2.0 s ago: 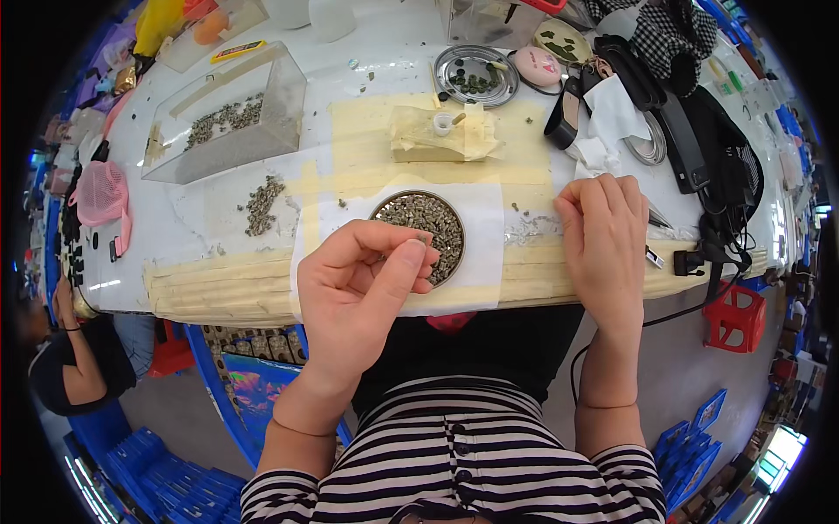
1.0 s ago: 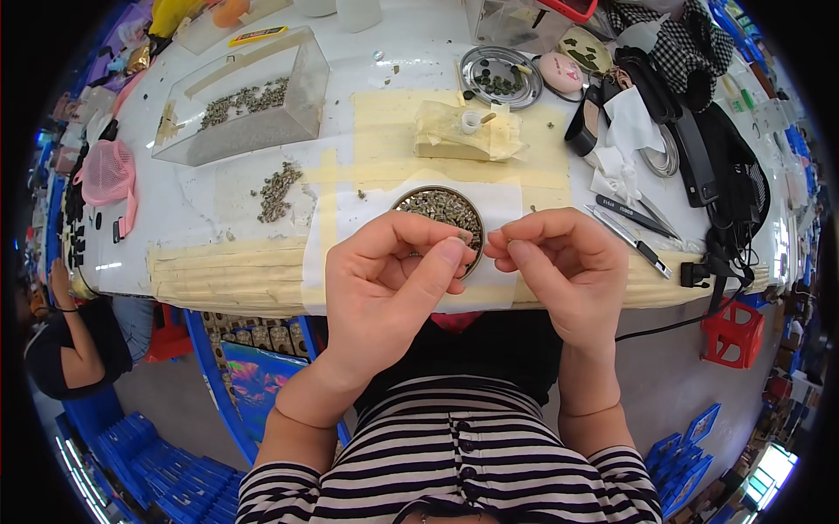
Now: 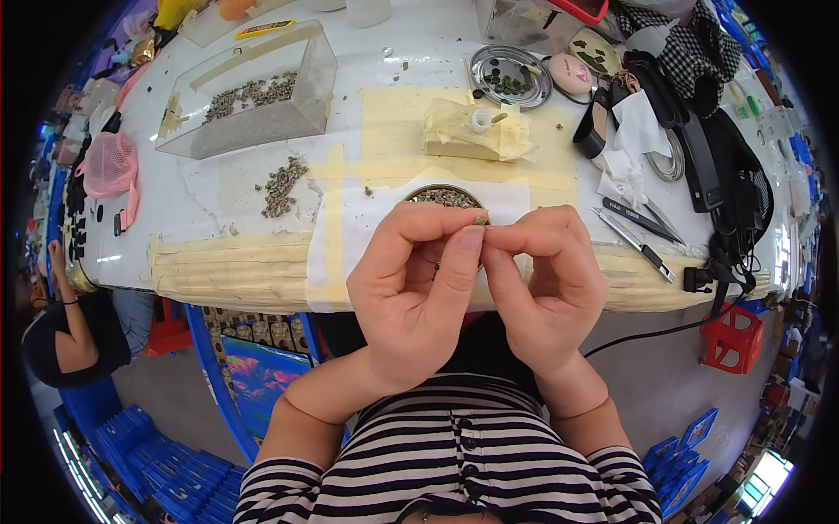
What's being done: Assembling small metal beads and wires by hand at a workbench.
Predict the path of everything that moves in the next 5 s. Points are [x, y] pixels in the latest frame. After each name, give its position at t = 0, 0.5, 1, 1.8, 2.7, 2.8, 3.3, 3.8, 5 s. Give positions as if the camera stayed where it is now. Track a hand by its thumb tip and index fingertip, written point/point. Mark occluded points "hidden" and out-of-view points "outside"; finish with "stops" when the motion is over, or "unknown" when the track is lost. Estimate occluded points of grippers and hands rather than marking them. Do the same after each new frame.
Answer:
left hand: [466, 242]/[473, 218] [466, 243]/[466, 219] [467, 250]/[468, 227] [473, 254]/[474, 233] [463, 234]/[466, 217] [464, 233]/[468, 216] [464, 238]/[469, 222] [464, 243]/[453, 222] [457, 237]/[460, 221]
right hand: [482, 250]/[492, 234] [484, 249]/[494, 240] [487, 248]/[498, 238] [502, 244]/[513, 235] [497, 250]/[495, 215] [498, 251]/[495, 217] [500, 261]/[496, 223] [500, 257]/[499, 222] [492, 254]/[484, 215]

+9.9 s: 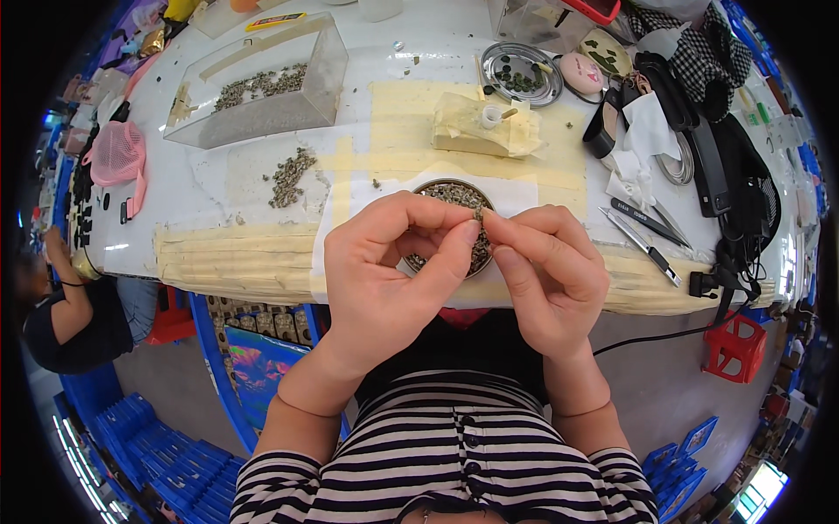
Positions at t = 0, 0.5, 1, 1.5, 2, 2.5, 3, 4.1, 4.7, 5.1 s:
small metal bead: [478, 215] [480, 215] [478, 216] [478, 216] [481, 217] [484, 230] [460, 209] [431, 219] [421, 224] [463, 249]
right hand: [495, 249]/[489, 214] [498, 249]/[492, 214] [495, 247]/[491, 215] [495, 247]/[490, 215] [496, 248]/[493, 215] [494, 237]/[500, 223] [486, 232]/[490, 222] [468, 249]/[477, 248] [468, 244]/[476, 238] [561, 246]/[562, 238]

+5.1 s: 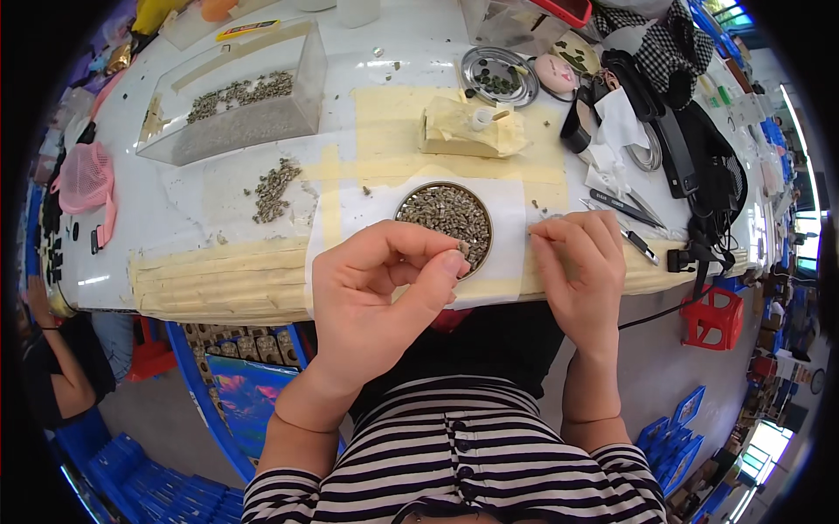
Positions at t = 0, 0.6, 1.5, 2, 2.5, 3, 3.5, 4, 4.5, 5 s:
small metal bead: [463, 249] [519, 250] [524, 239] [522, 244] [521, 246] [515, 248] [509, 253] [510, 256] [511, 255] [501, 259]
silver and black utility knife: [629, 234] [629, 234] [629, 234] [629, 234] [615, 228] [624, 262] [566, 280] [568, 280] [563, 290] [540, 257]
left hand: [449, 264]/[451, 247] [505, 265]/[506, 255] [516, 244]/[522, 237] [514, 249]/[521, 242] [513, 252]/[518, 243] [504, 253]/[511, 250] [499, 258]/[509, 253] [499, 259]/[504, 261] [499, 259]/[503, 258] [487, 261]/[488, 259]
right hand: [546, 238]/[547, 231] [530, 253]/[541, 245] [580, 231]/[585, 223] [624, 222]/[629, 208] [610, 226]/[616, 218] [587, 260]/[602, 236] [529, 265]/[529, 242] [530, 271]/[528, 249] [520, 263]/[531, 245] [494, 283]/[540, 249]

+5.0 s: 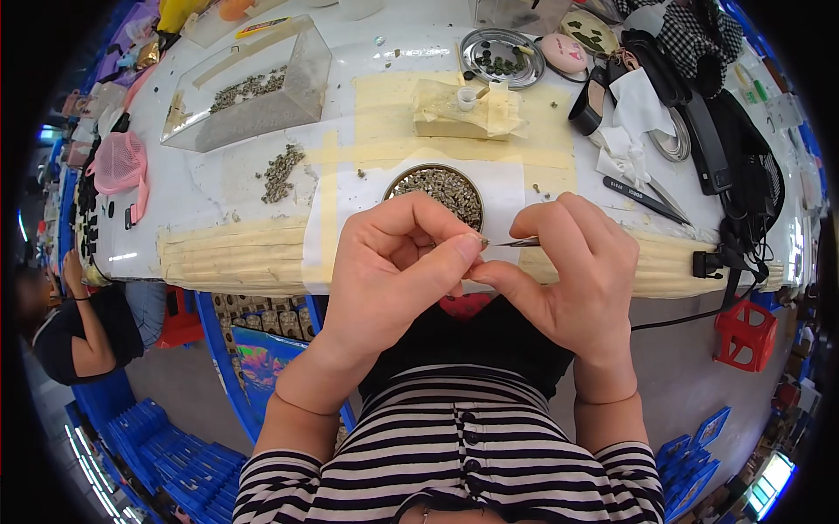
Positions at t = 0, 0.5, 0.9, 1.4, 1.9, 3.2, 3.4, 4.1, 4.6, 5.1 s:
silver and black utility knife: [527, 242] [516, 235] [513, 236] [510, 238] [518, 242] [508, 236] [506, 236] [498, 235] [498, 252] [500, 239]
left hand: [466, 244]/[469, 242] [463, 244]/[459, 245] [460, 247]/[456, 248] [462, 248]/[455, 251] [461, 238]/[456, 244] [461, 236]/[466, 221] stops
right hand: [477, 267]/[532, 235] [490, 249]/[556, 235] unknown

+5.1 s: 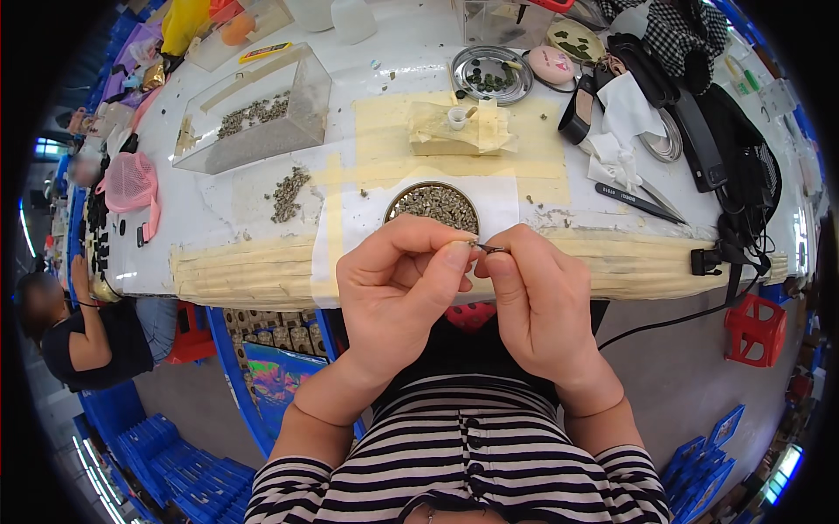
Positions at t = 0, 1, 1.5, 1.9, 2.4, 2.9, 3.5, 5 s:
right hand: [479, 259]/[491, 263] [477, 255]/[488, 266] [486, 267]/[486, 279] [477, 251]/[487, 260] [476, 249]/[488, 254] [472, 249]/[487, 253] [485, 264]/[487, 294] [475, 248]/[489, 256]

